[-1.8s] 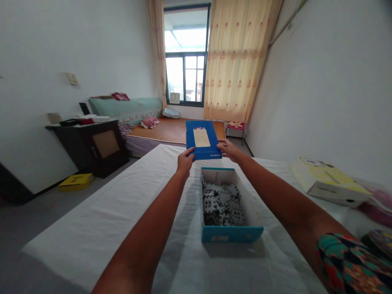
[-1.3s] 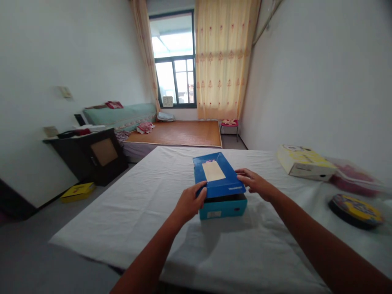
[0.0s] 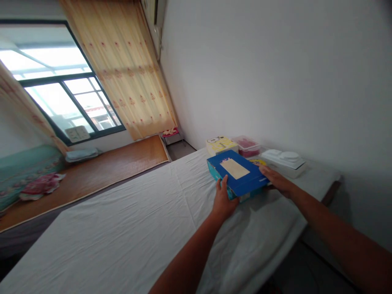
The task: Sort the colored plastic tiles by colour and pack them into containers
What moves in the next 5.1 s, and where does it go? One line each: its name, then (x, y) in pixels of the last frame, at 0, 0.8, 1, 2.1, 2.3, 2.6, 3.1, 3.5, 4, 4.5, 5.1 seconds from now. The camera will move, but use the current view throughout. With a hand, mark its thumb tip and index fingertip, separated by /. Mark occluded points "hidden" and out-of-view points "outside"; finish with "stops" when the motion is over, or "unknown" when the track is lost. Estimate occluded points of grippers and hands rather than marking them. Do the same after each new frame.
left hand: (238, 200)/(226, 176) (193, 234)/(198, 225) (197, 245)/(202, 232) (197, 247)/(201, 243) stops
right hand: (259, 167)/(254, 164) (168, 226)/(166, 229) (172, 231)/(167, 241) (173, 228)/(167, 239) stops

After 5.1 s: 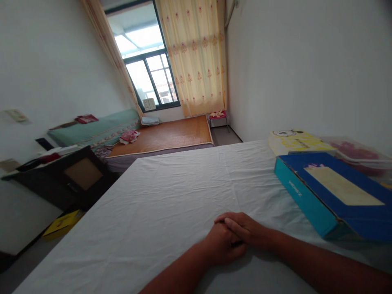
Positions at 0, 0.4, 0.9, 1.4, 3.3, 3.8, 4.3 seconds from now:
blue shoebox: (331, 194) (331, 194) (331, 194) (331, 194) (311, 203) (167, 238) (66, 268)
round black tin: hidden hidden hidden hidden (354, 209) (225, 210) (139, 244)
round yellow tin lid: hidden hidden hidden outside (356, 201) (220, 203) (134, 236)
left hand: (243, 248)/(249, 245) (244, 248)/(251, 244) (244, 247)/(250, 244) (240, 245)/(250, 246) (291, 202)/(275, 184) (159, 229)/(164, 206) (34, 273)/(59, 240)
right hand: (226, 221)/(215, 225) (227, 220)/(216, 225) (226, 221)/(215, 224) (227, 220)/(215, 223) (357, 198)/(356, 197) (223, 199)/(223, 193) (130, 252)/(146, 218)

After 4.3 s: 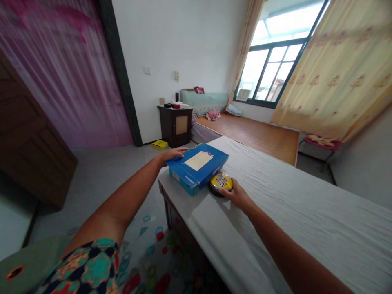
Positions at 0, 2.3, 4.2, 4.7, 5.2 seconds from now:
yellow and white cardboard box: hidden outside (221, 138) stops
clear tub of pink tiles: hidden outside (244, 154) (242, 150) (242, 150)
left hand: (185, 157)/(189, 151) outside (246, 155)/(252, 152) (320, 245)/(332, 252) (303, 240)/(312, 245)
right hand: (218, 188)/(227, 178) outside (278, 204)/(278, 193) unknown

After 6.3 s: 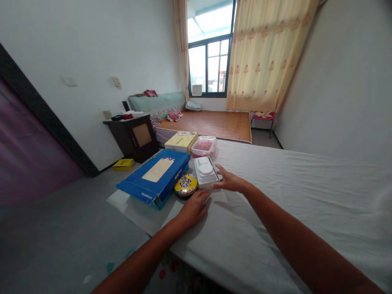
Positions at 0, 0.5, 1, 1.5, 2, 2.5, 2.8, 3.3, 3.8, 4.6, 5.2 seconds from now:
left hand: (206, 205)/(213, 196) (242, 214)/(249, 211) (279, 233)/(281, 229) (280, 232)/(278, 233) (278, 232)/(278, 232) (278, 232)/(277, 231) (281, 233)/(279, 230) (284, 231)/(283, 228) (282, 232)/(281, 228) (265, 224)/(270, 225) (199, 188)/(203, 183)
right hand: (210, 186)/(213, 166) (244, 185)/(239, 179) (269, 201)/(258, 204) (270, 196)/(258, 204) (271, 196)/(258, 204) (270, 196)/(259, 205) (271, 197)/(258, 204) (272, 199)/(258, 202) (272, 198)/(258, 202) (267, 203)/(257, 206) (200, 175)/(205, 162)

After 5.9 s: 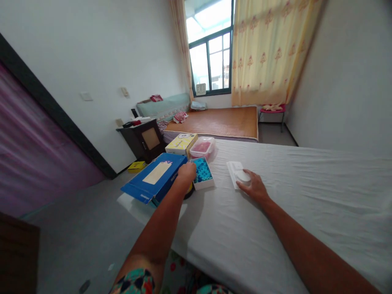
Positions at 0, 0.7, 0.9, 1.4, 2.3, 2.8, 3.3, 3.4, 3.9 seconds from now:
small white box: (202, 174) (201, 172) (201, 170) (203, 169) (214, 153) (250, 174) (254, 183) (254, 183) (222, 145)
white moulded box insert: (238, 174) (236, 176) (235, 176) (235, 178) (240, 173) (271, 153) (271, 166) (273, 169) (270, 170)
bunch of blue plastic tiles: (202, 170) (208, 169) (211, 168) (211, 168) (208, 175) stops
left hand: (193, 170)/(193, 170) (202, 164)/(201, 162) (208, 166)/(202, 162) (208, 168)/(200, 157) (206, 166)/(206, 151) (237, 173)/(231, 164) (244, 183)/(238, 173) (246, 186)/(240, 176) (206, 156)/(207, 144)
right hand: (238, 182)/(243, 171) (235, 184)/(239, 172) (235, 185)/(238, 173) (235, 186)/(237, 173) (237, 182)/(241, 170) (267, 163)/(279, 157) (268, 175)/(278, 166) (270, 177)/(280, 169) (273, 177)/(280, 173)

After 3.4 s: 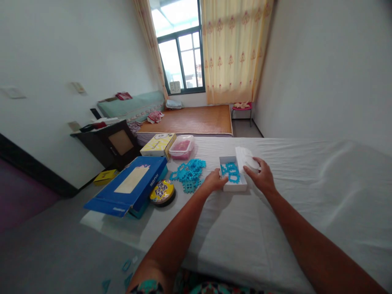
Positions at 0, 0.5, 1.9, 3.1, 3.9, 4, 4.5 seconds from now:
round black tin: (163, 197) (163, 197) (163, 197) (163, 197) (163, 197) (159, 201) (180, 189)
round yellow tin lid: (162, 190) (162, 190) (162, 190) (162, 190) (162, 190) (157, 194) (184, 179)
small white box: (232, 175) (199, 143) (234, 177) (218, 148) (207, 143) stops
white moulded box insert: (247, 159) (243, 161) (239, 164) (218, 145) (207, 141) stops
left hand: (226, 179)/(220, 171) (186, 156)/(186, 143) (224, 177)/(222, 170) (171, 202)/(177, 193) (158, 219)/(154, 204) (160, 220)/(154, 205) (193, 198)/(174, 176)
right hand: (245, 167)/(252, 159) (247, 167)/(252, 162) (238, 173)/(248, 161) (218, 156)/(217, 155) (161, 210)/(156, 183) (161, 211)/(157, 183) (182, 192)/(183, 172)

